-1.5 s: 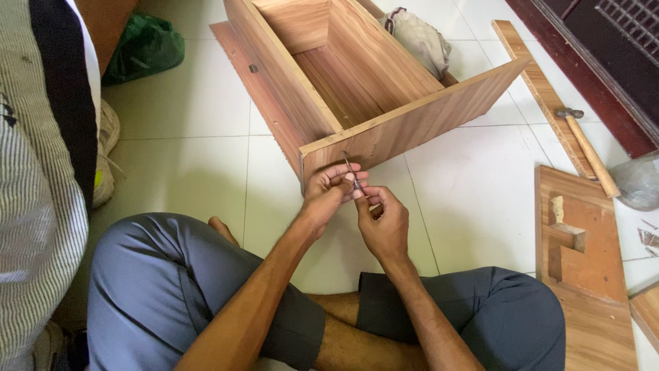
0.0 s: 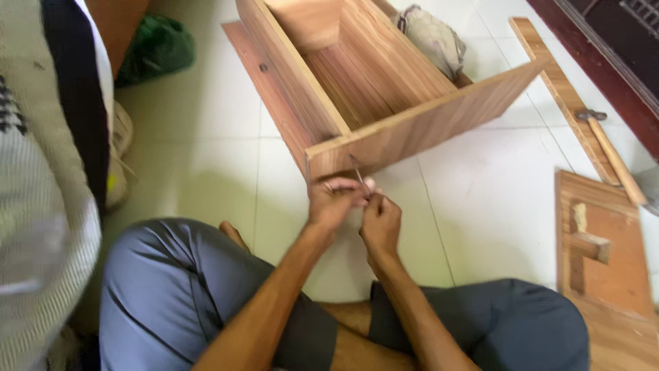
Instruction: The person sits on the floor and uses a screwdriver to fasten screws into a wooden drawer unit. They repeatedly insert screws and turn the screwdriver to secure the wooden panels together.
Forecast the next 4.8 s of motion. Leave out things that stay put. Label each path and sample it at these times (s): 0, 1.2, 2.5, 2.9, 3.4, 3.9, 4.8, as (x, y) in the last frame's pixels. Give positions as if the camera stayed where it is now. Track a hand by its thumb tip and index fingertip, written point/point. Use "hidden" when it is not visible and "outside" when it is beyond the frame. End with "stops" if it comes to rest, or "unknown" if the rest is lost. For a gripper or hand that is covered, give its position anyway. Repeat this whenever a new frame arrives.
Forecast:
small purple-handled screwdriver: (366, 187) (364, 191) (360, 184) (364, 196) (417, 207) (417, 212) (606, 232)
wooden drawer unit: (366, 82) (366, 82) (366, 82) (366, 82) (375, 86) (370, 88) (331, 104)
left hand: (367, 182)/(361, 185) (356, 177)/(361, 171) (353, 175)/(363, 175) (362, 183)/(369, 190) (384, 150)/(366, 119) (368, 161)/(336, 149) (286, 175)/(272, 165)
right hand: (377, 184)/(360, 204) (360, 196)/(367, 186) (361, 191)/(361, 195) (361, 206)/(359, 211) (413, 220)/(405, 216) (416, 222)/(407, 220) (577, 220)/(576, 216)

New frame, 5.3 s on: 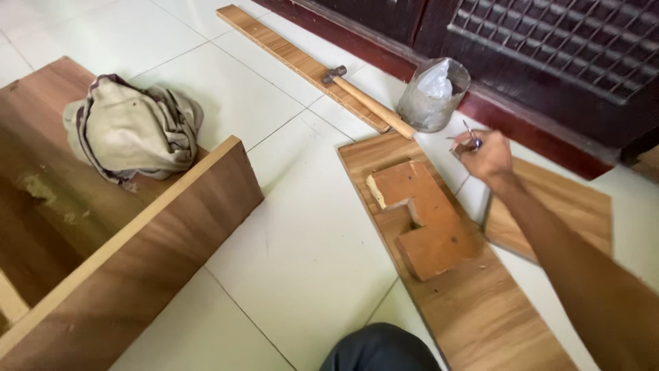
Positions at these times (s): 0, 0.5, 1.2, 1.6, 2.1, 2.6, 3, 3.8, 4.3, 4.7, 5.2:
small purple-handled screwdriver: (473, 141) (469, 135) (363, 260) outside outside (152, 367) (143, 343) (140, 337) (126, 341) (126, 327) (125, 355)
wooden drawer unit: (10, 257) (22, 241) outside outside outside outside stops
metal screw: hidden hidden outside outside outside outside (71, 340) (72, 331) (68, 338) (79, 332) (79, 345)
right hand: (453, 150)/(455, 146) (453, 146)/(454, 142) (340, 276)/(337, 264) outside outside outside (93, 366)/(93, 346) (83, 353)/(89, 331) (73, 347)/(82, 343) (90, 334)/(87, 349) outside/(109, 370)

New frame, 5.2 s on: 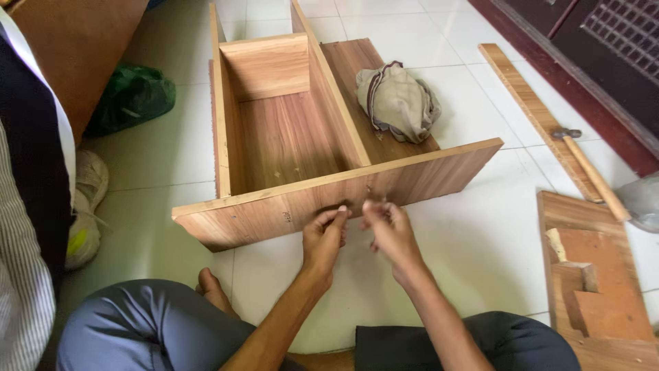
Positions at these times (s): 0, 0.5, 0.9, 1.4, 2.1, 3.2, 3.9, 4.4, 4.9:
small purple-handled screwdriver: (385, 209) (377, 215) (376, 213) (376, 213) (374, 214) (375, 216) (381, 215) stops
left hand: (345, 209)/(351, 217) (373, 198)/(381, 201) (371, 193)/(379, 194) (372, 195)/(376, 186) (372, 194)/(375, 188) (372, 193)/(378, 190) (373, 202)/(384, 203) (376, 202)/(381, 208) (376, 209)/(382, 209)
right hand: (369, 207)/(366, 213) (370, 224)/(368, 207) (368, 223)/(374, 206) (373, 227)/(378, 218) (373, 226)/(376, 218) (369, 224)/(372, 217) (387, 214)/(376, 215) (390, 228)/(377, 242) (388, 225)/(377, 233)

